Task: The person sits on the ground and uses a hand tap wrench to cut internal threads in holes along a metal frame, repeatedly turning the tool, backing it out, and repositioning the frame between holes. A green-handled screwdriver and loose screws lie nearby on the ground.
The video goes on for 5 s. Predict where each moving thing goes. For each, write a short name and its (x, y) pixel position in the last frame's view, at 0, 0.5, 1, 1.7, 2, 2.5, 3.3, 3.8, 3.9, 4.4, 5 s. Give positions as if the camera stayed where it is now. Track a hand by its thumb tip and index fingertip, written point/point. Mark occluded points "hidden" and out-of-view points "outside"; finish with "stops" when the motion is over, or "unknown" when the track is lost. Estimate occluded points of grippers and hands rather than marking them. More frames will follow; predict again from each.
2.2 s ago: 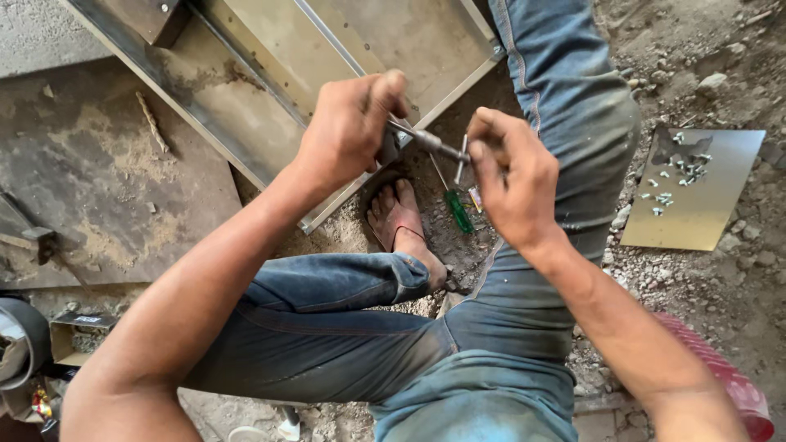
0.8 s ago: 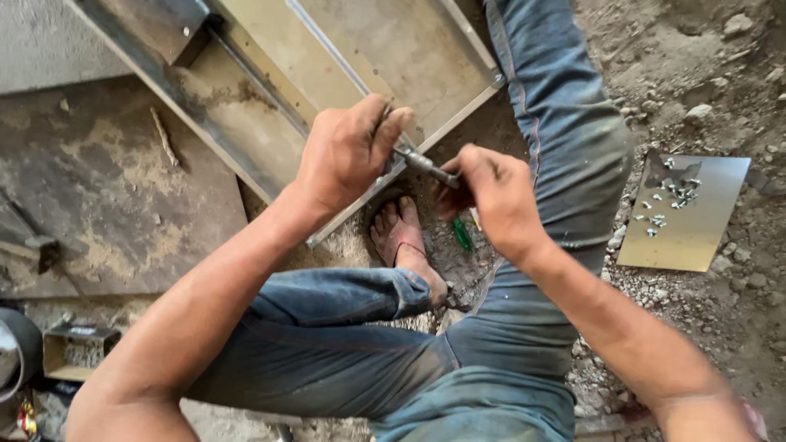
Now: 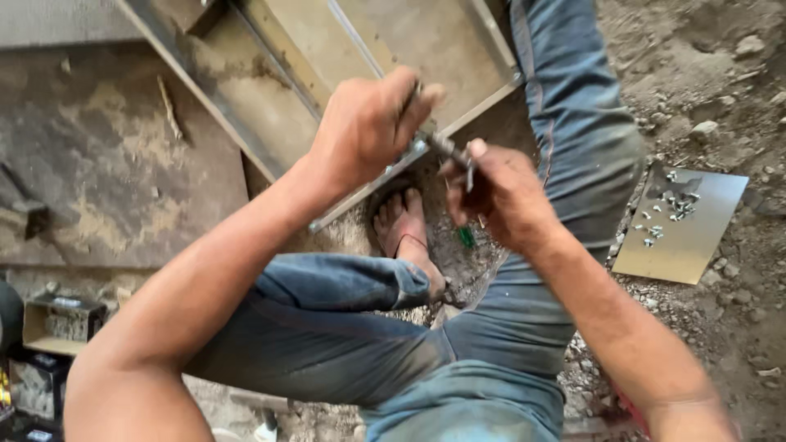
T-handle tap wrench: (446, 147) (450, 164) (447, 140) (441, 142) (452, 175) (454, 160) (444, 177) (444, 171) (447, 178) (439, 157) (435, 144)
small metal handle with plate: (411, 123) (428, 115) (403, 136) (401, 145) (435, 123) (415, 133) (405, 152) (408, 154) (413, 156) (395, 148) (395, 142)
left hand: (436, 96)/(402, 103) (441, 115)/(406, 118) (432, 84)/(401, 101) (422, 80)/(396, 110) (448, 116)/(411, 121) (446, 114)/(413, 123) (411, 89)/(419, 123) (421, 86)/(411, 126) (426, 96)/(416, 130) (409, 71)/(401, 122) (408, 67)/(399, 115)
right hand: (480, 136)/(456, 146) (483, 142)/(459, 173) (478, 142)/(459, 156) (457, 163)/(464, 144) (479, 153)/(459, 175) (485, 160)/(472, 180) (481, 162)/(449, 184) (479, 171)/(461, 177) (488, 158)/(458, 175) (449, 178)/(462, 146) (457, 172)/(465, 146)

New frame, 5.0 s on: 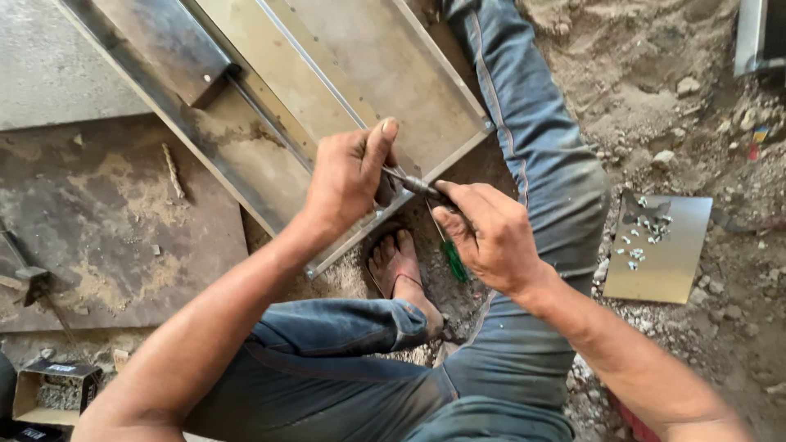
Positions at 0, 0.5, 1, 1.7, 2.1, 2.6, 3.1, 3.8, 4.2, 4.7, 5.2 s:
T-handle tap wrench: (421, 187) (413, 169) (423, 185) (420, 186) (422, 218) (438, 221) (432, 225) (435, 235) (409, 195) (393, 198) (402, 178)
small metal handle with plate: (384, 187) (375, 171) (387, 184) (388, 189) (409, 214) (400, 209) (408, 221) (411, 228) (385, 202) (372, 204) (380, 199)
left hand: (391, 121)/(387, 163) (370, 103)/(380, 149) (387, 127)/(386, 158) (388, 122)/(402, 167) (426, 169)/(413, 186) (410, 153)/(407, 188) (419, 167)/(407, 193) (429, 181)/(409, 199) (385, 148)/(379, 190) (376, 152)/(372, 197) (371, 142)/(382, 183)
right hand: (444, 211)/(449, 186) (447, 160)/(432, 155) (450, 171)/(434, 183) (448, 219)/(437, 176) (423, 233)/(427, 210) (466, 201)/(452, 190) (424, 235)/(426, 211) (444, 232)/(418, 235) (426, 203)/(419, 167) (415, 206)/(399, 185) (433, 192)/(413, 169)

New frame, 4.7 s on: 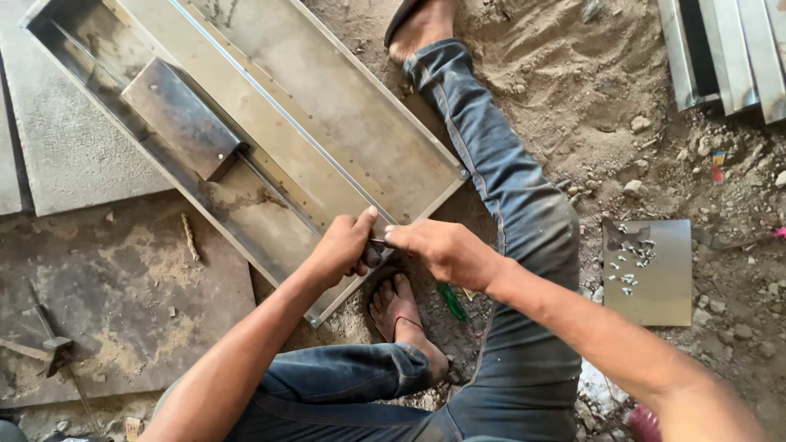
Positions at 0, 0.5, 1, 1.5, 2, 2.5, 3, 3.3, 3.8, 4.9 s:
T-handle tap wrench: (388, 243) (396, 225) (398, 237) (401, 233) (408, 230) (409, 224) (411, 231) (414, 228) (418, 235) (421, 235)
small metal handle with plate: (371, 252) (378, 246) (383, 258) (380, 247) (379, 244) (380, 240) (383, 246) (386, 243) (388, 246) (390, 249)
left hand: (371, 203)/(371, 245) (365, 195)/(379, 231) (375, 204)/(384, 241) (375, 199)/(384, 238) (369, 196)/(386, 233) (383, 208)/(389, 230) (387, 218)/(392, 235) (388, 214)/(391, 233) (391, 218)/(394, 238) (392, 219)/(394, 239)
right hand: (409, 249)/(393, 231) (426, 235)/(406, 216) (426, 234)/(413, 232) (428, 245)/(419, 245) (434, 241)/(423, 239) (445, 228)/(434, 219) (436, 235)/(432, 219) (444, 235)/(434, 238) (449, 238)/(441, 233) (449, 237)/(441, 237)

